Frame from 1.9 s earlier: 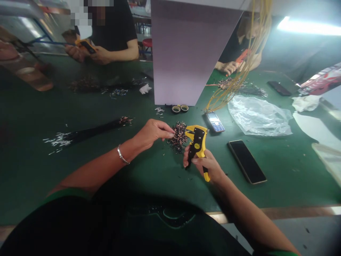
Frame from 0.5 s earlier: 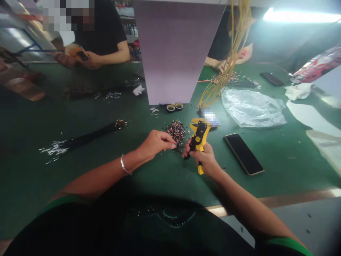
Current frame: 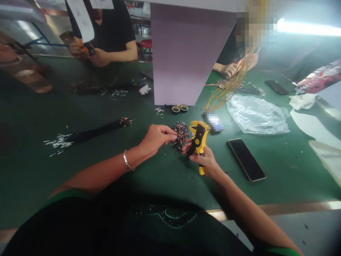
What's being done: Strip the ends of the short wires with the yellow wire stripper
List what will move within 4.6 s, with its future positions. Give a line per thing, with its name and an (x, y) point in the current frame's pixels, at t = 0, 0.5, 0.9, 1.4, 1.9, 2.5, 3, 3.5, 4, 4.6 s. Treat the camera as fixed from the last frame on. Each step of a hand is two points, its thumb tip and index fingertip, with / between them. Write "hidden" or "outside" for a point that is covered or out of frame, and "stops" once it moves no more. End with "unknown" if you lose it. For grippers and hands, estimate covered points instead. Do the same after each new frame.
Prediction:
yellow and black wire stripper: (199, 139) (192, 139) (189, 141) (189, 142) (188, 141) (185, 139) (183, 137) (185, 137) (189, 138) (188, 138)
short black wire: (177, 136) (180, 139) (182, 141) (182, 144) (180, 142) hidden hidden hidden (176, 131) (170, 127)
left hand: (178, 138)/(177, 136) (179, 140)/(179, 139) (182, 142)/(182, 145) (180, 146)/(182, 148) (178, 144)/(180, 145) (174, 141)/(177, 143) (175, 140)/(178, 141) (175, 140)/(177, 139) (173, 136)/(175, 133) (170, 128)/(170, 128)
right hand: (189, 157)/(189, 143) (187, 160)/(184, 145) (184, 161)/(182, 152) (183, 161)/(182, 155) (179, 157)/(181, 153) (178, 153)/(179, 149) (179, 151)/(179, 148) (178, 150)/(179, 147) (182, 153)/(182, 146) (186, 158)/(180, 146)

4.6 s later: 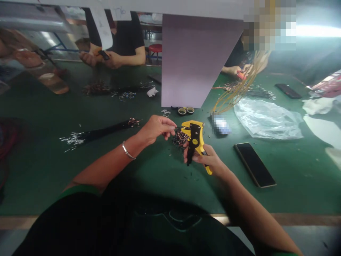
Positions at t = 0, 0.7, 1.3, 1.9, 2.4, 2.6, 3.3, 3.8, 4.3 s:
yellow and black wire stripper: (195, 139) (194, 142) (193, 143) (195, 143) (196, 143) (197, 144) (191, 147) stops
right hand: (193, 159)/(187, 147) (191, 162)/(185, 150) (190, 163)/(185, 152) (189, 163)/(187, 155) (190, 164)/(189, 156) (190, 165)/(189, 157) (184, 164)/(186, 159) stops

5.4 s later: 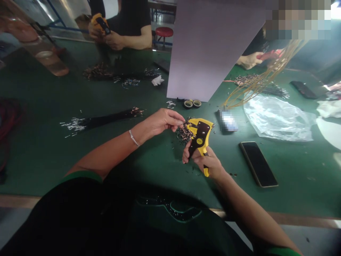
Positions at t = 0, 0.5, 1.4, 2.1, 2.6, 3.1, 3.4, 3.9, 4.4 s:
yellow and black wire stripper: (201, 138) (199, 138) (200, 139) (199, 139) (197, 141) (197, 142) (196, 142) stops
right hand: (195, 162)/(190, 147) (194, 162)/(189, 149) (192, 161)/(190, 151) (191, 160)/(190, 153) (189, 160)/(190, 154) stops

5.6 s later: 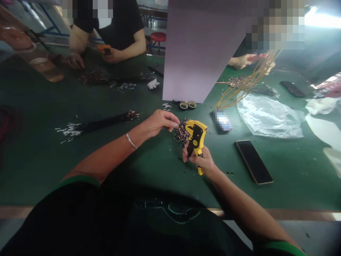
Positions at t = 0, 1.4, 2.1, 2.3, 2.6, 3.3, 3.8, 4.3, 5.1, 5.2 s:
short black wire: (180, 126) (182, 128) (185, 129) (186, 130) (186, 132) (186, 131) (187, 132) (186, 130) (188, 136) (188, 137)
left hand: (178, 127)/(179, 124) (181, 129)/(181, 126) (186, 129)/(185, 129) (188, 129)/(185, 133) (189, 133)/(185, 138) (187, 131)/(186, 135) (187, 132)/(188, 134) (186, 131)/(187, 130) (187, 138)/(188, 137) (187, 139)/(189, 138)

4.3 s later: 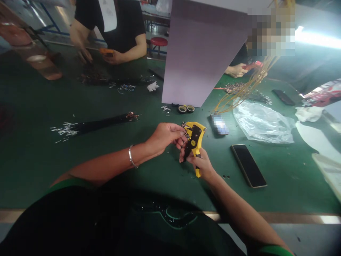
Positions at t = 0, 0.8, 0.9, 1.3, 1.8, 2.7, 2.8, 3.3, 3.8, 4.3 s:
short black wire: (185, 133) (186, 139) (187, 140) (187, 142) hidden hidden hidden hidden (187, 144) (187, 138)
left hand: (185, 134)/(186, 133) (186, 141)/(187, 140) (186, 142)/(188, 141) (187, 144)/(188, 144) (187, 147)/(188, 147) (187, 147)/(187, 147) (186, 146)/(186, 147) (185, 146)/(187, 147) (186, 145)/(187, 144) (186, 139)/(187, 139)
right hand: (187, 159)/(185, 148) (186, 158)/(186, 149) (185, 159)/(186, 148) (185, 158)/(187, 149) (188, 158)/(189, 147) (189, 156)/(191, 155) (189, 156)/(190, 154) (189, 155)/(191, 155) (189, 155)/(190, 153) (193, 151)/(193, 144)

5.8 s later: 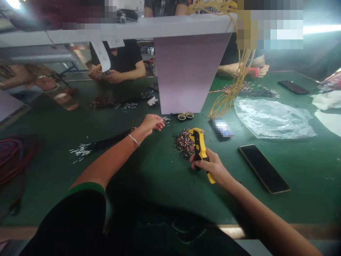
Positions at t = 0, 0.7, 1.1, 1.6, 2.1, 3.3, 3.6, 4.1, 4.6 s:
yellow and black wire stripper: (199, 146) (203, 146) (211, 147) (216, 150) (209, 156) (212, 154) (213, 153) (212, 154) (209, 155)
short black wire: hidden hidden hidden hidden hidden hidden hidden (114, 139) (109, 150)
right hand: (196, 163)/(193, 151) (201, 163)/(197, 152) (209, 164)/(204, 154) (212, 168)/(207, 156) (206, 171)/(201, 161) (208, 168)/(203, 160) (209, 168)/(203, 160) (208, 169)/(203, 160) (205, 171)/(200, 161)

